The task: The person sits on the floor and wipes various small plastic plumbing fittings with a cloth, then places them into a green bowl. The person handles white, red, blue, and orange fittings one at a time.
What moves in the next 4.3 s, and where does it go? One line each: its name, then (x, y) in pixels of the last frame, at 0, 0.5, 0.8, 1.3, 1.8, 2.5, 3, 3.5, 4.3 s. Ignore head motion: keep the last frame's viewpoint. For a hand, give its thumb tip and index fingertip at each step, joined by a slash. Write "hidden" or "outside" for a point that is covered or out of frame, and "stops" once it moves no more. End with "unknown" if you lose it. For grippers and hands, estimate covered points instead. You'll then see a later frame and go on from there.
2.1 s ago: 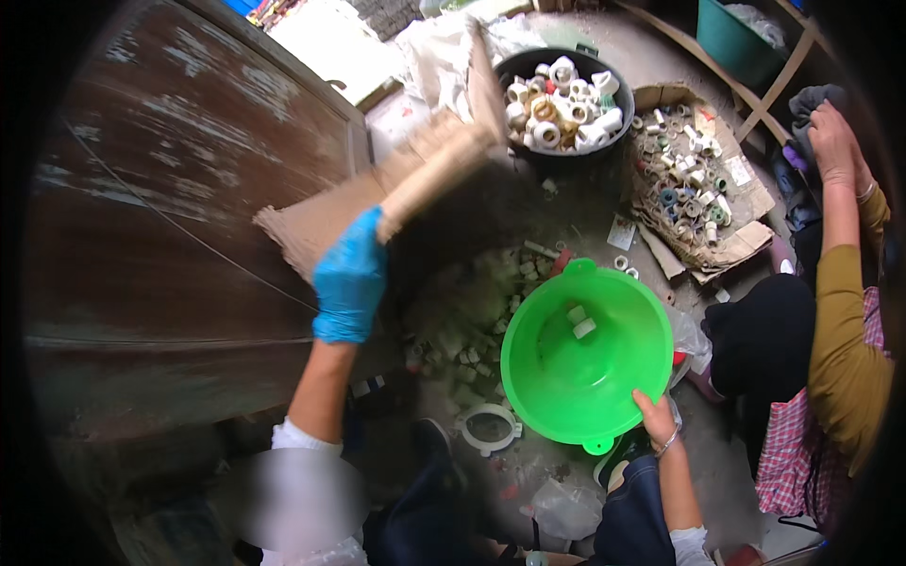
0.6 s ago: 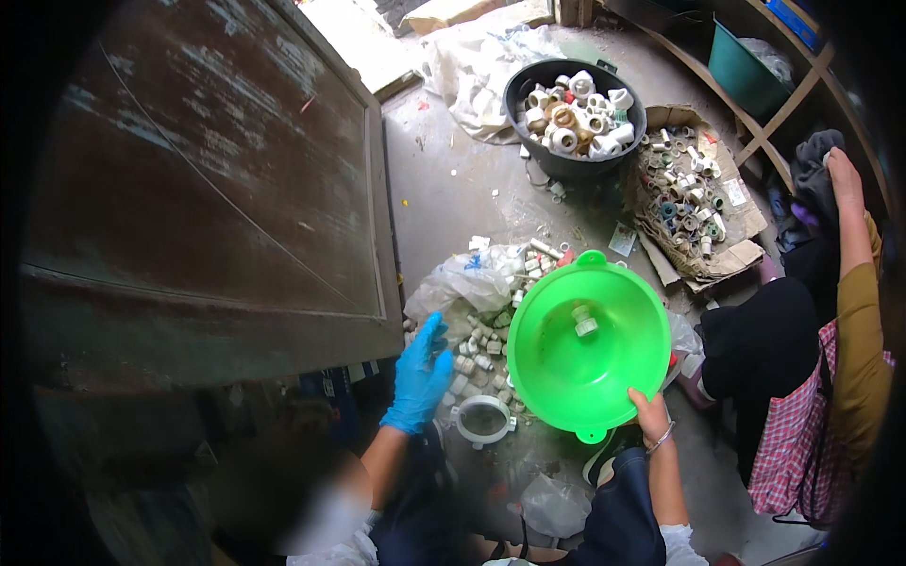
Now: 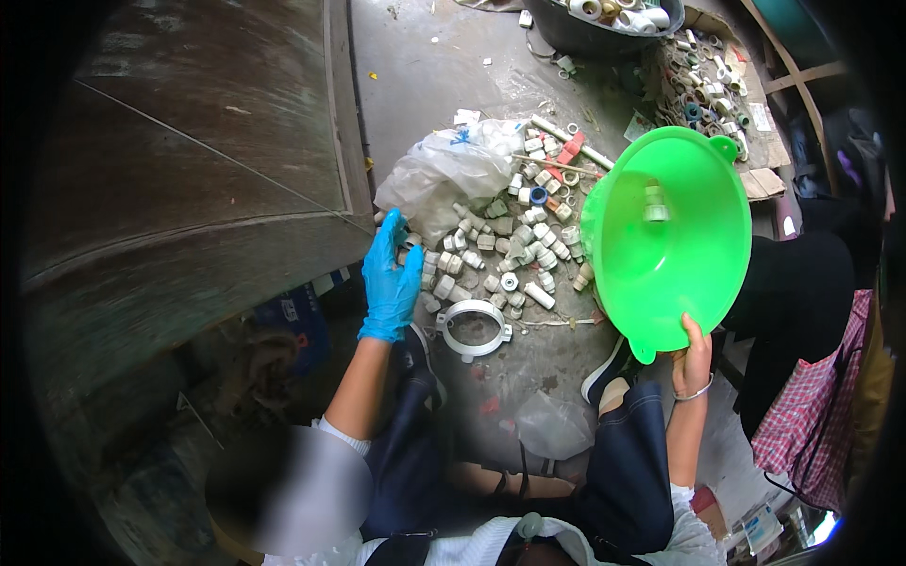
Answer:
green plastic bowl: (667, 241) (666, 249) (659, 240) (413, 78) (405, 114) stops
translucent plastic bag with blue print: (446, 170) (471, 166) (460, 164) (474, 213) (473, 206) (538, 188) (529, 171) (555, 154) (551, 157)
left hand: (415, 250)/(398, 213) (441, 154)/(438, 132) (423, 202)/(425, 181) (497, 258)/(508, 244) (428, 239)/(422, 202) (458, 230)/(451, 211) (527, 222)/(516, 171) (422, 286)/(419, 262) (312, 342)/(266, 319)
right hand: (688, 316)/(681, 306) (689, 324)/(681, 315) (685, 320)/(679, 309) (488, 99)/(495, 112) (518, 261)/(525, 201) (636, 153)/(634, 146) (613, 236)/(640, 199) (630, 140)/(625, 134) (596, 278)/(577, 295)

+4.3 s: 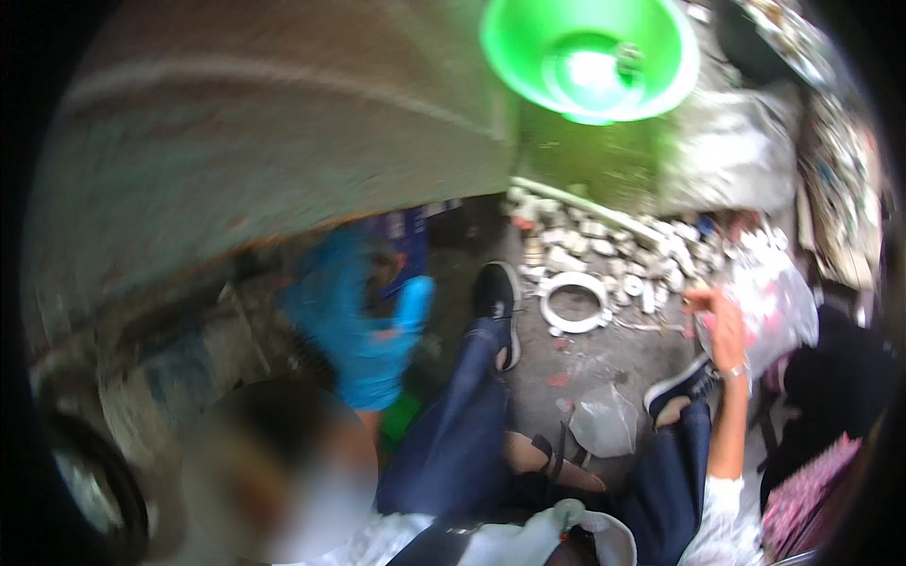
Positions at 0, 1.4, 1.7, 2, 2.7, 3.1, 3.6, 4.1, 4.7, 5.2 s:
pinkish-brown cloth: hidden (485, 265) (582, 280) (633, 258) (604, 234) (611, 275) (599, 241) (608, 238) (652, 250) (603, 272)
white plastic coupler: hidden (745, 240) (707, 304) (642, 305) (655, 258) (604, 287) (626, 279) (655, 282) (671, 286) (621, 74)
white plastic hex nut: hidden hidden (687, 333) (677, 326) (654, 311) (645, 315) (667, 307) (679, 310) (683, 312) (676, 297)
left hand: (418, 283)/(362, 243) (441, 269)/(423, 233) (511, 242)/(543, 225) (638, 265)/(635, 235) (572, 217)/(597, 200) (614, 248)/(624, 239) (592, 216)/(602, 207) (600, 238)/(596, 215) (657, 297)/(649, 242) (599, 238)/(621, 233)
right hand: (718, 293)/(690, 302) (749, 255)/(753, 246) (736, 311)/(705, 296) (631, 311)/(648, 294) (694, 260)/(662, 265) (634, 311)/(640, 266) (650, 292)/(665, 256) (662, 295)/(675, 266) (677, 294)/(674, 261) (678, 101)/(669, 94)

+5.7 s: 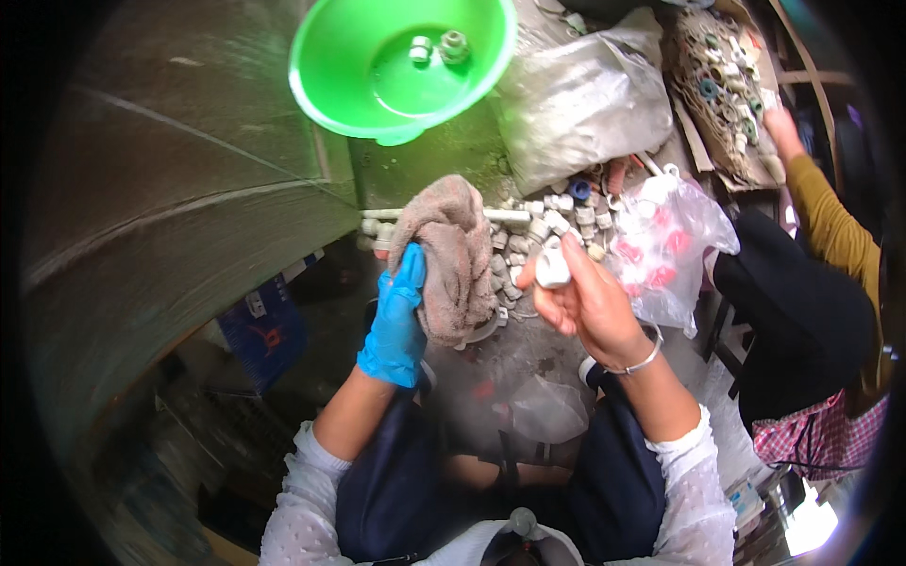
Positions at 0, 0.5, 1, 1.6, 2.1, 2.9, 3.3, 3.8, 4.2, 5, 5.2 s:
translucent plastic bag with blue print: (580, 106) (580, 106) (580, 106) (569, 107) (551, 86) (565, 24) (577, 40) stops
pinkish-brown cloth: (446, 259) (517, 268) (467, 291) (454, 282) (441, 281) (434, 277) (429, 277) (431, 275) (401, 282) stops
white plastic hex nut: (552, 266) (521, 321) (396, 75) (375, 74) stops
white plastic hex nut: hidden hidden hidden hidden (650, 143) (650, 143) (650, 143) (658, 153) (663, 162) (660, 175) (659, 179)
left hand: (409, 249)/(433, 232) (523, 287)/(518, 248) (432, 247)/(466, 233) (413, 243)/(446, 231) (401, 245)/(428, 224) (397, 240)/(422, 218) (390, 243)/(410, 219) (386, 240)/(407, 218) (360, 252)/(391, 229) stops
right hand: (569, 239)/(524, 283) (535, 325)/(536, 284) (465, 153)/(474, 123) (627, 109)/(626, 117) (610, 108)/(597, 111) outside (676, 150)/(679, 146) (669, 150)/(672, 152) (672, 162)/(672, 157) (647, 167)/(651, 160) (649, 176)/(655, 169)

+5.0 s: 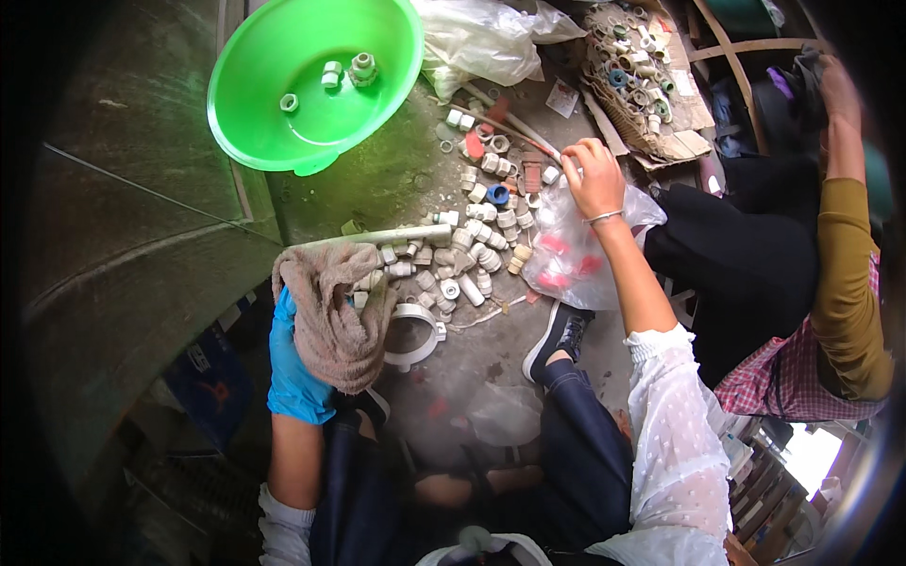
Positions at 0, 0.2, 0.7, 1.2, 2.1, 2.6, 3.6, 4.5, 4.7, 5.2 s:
pinkish-brown cloth: (334, 314) (338, 311) (340, 308) (388, 305) (354, 307) (360, 309) (393, 290) (374, 320) (387, 318) (382, 317)
white plastic hex nut: (581, 166) (580, 169) (552, 167) (496, 160) (347, 157) hidden hidden hidden hidden (354, 57)
white plastic hex nut: hidden hidden hidden (581, 163) (581, 163) (592, 162) hidden (363, 104) (370, 108) (370, 108)
left hand: (287, 287)/(318, 260) (288, 286)/(318, 258) (297, 281)/(330, 255) (407, 323)/(392, 277) (330, 284)/(337, 259) (334, 288)/(339, 264) (414, 306)/(419, 274) (339, 281)/(358, 260) (367, 285)/(383, 262) (351, 282)/(372, 261)
right hand: (567, 160)/(570, 153) (569, 168)/(575, 161) (553, 184)/(561, 170) (428, 313)/(410, 292) (357, 203)/(367, 144) (595, 163)/(608, 168) (426, 327)/(425, 289) (523, 172)/(528, 166) (489, 157)/(498, 146) (470, 127)/(479, 119)

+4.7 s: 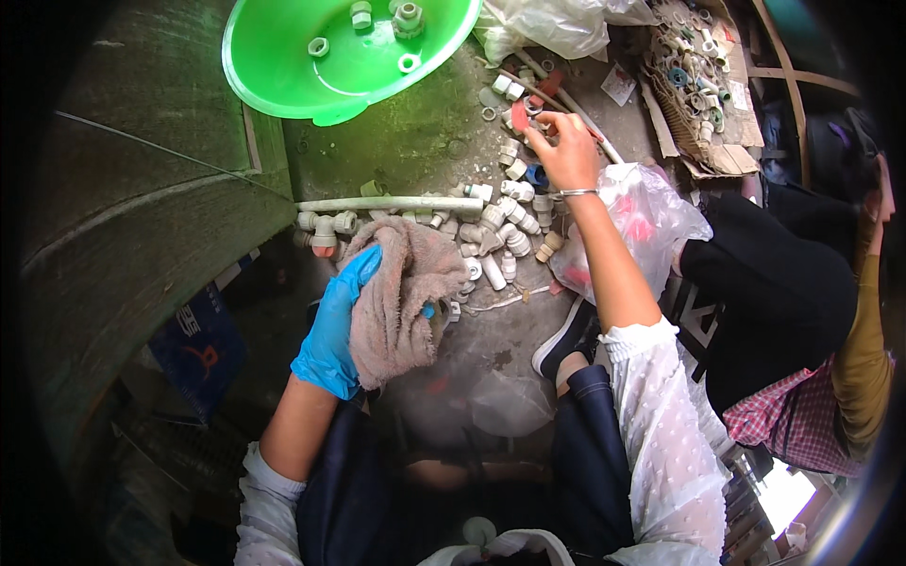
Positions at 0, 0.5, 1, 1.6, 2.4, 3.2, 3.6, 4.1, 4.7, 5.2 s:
pinkish-brown cloth: (401, 297) (394, 296) (391, 294) (381, 255) (362, 270) (376, 286) (383, 289) (368, 287) (412, 277) (396, 271)
white plastic coupler: (507, 88) (508, 85) (514, 83) (483, 143) (418, 280) (334, 17) stops
white plastic hex nut: (547, 119) (547, 119) (547, 119) (547, 119) (547, 119) (547, 119) (546, 120) (542, 178) (427, 306) (440, 279)
left hand: (381, 258)/(403, 233) (364, 252)/(391, 230) (361, 256)/(387, 232) (409, 297)/(392, 223) (366, 260)/(362, 221) (345, 264)/(356, 228) (359, 271)/(369, 235) (344, 255)/(360, 224) (390, 256)/(412, 238) (371, 251)/(391, 224)
right hand: (531, 132)/(542, 123) (516, 98)/(526, 90) (512, 93)/(528, 90) (429, 290)/(427, 266) (402, 293)/(392, 236) (595, 132)/(589, 142) (549, 128)/(555, 112) (553, 193)/(554, 165) (446, 323)/(421, 279) (441, 302)/(430, 252)

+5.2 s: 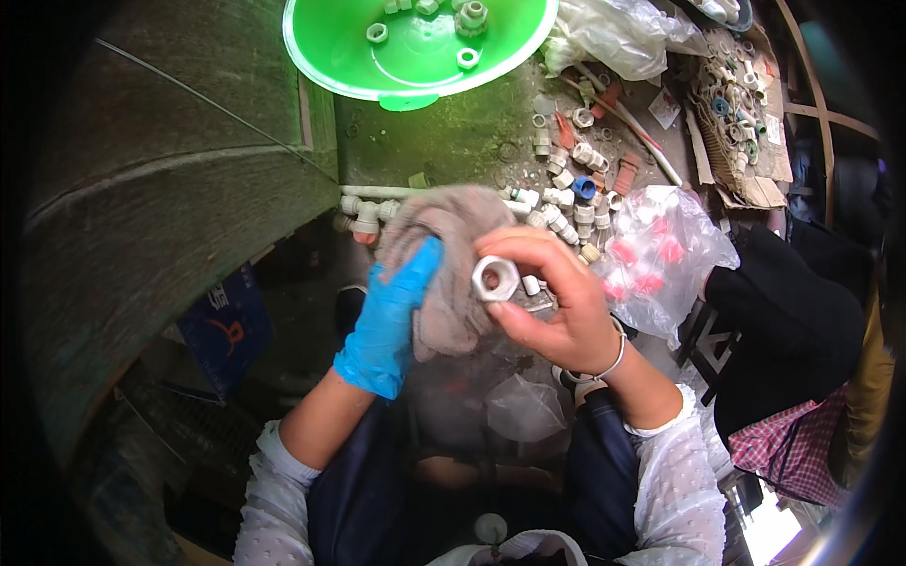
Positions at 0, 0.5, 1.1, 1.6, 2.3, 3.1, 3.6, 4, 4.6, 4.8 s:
pinkish-brown cloth: (447, 266) (446, 276) (418, 267) (432, 273) (415, 272) (415, 271) (445, 248) (424, 241) (431, 253) (416, 253)
white plastic hex nut: (495, 279) (482, 305) (445, 148) (447, 9) (401, 74) stops
thin wooden stick with red tip: (610, 112) (610, 112) (610, 112) (604, 103) (577, 137) (537, 176) stops
red plastic valve handle: (606, 99) (606, 99) (606, 99) (606, 99) (606, 99) (612, 122) (590, 148) (561, 183) (473, 288) (472, 241)
left hand: (427, 243)/(445, 218) (444, 266)/(463, 232) (380, 230)/(400, 207) (399, 227)/(423, 201) (384, 228)/(405, 203) (383, 228)/(402, 200) (461, 265)/(446, 211) (441, 265)/(430, 203) (456, 270)/(452, 224) (406, 237)/(431, 206)
right hand: (494, 301)/(493, 251) (486, 328)/(489, 275) (457, 202)/(486, 104) (617, 113)/(612, 96) (616, 143)/(618, 138) (612, 145)/(615, 148) (481, 295)/(485, 286) (469, 279)/(470, 277) (482, 299)/(488, 285) (502, 277)/(494, 275)

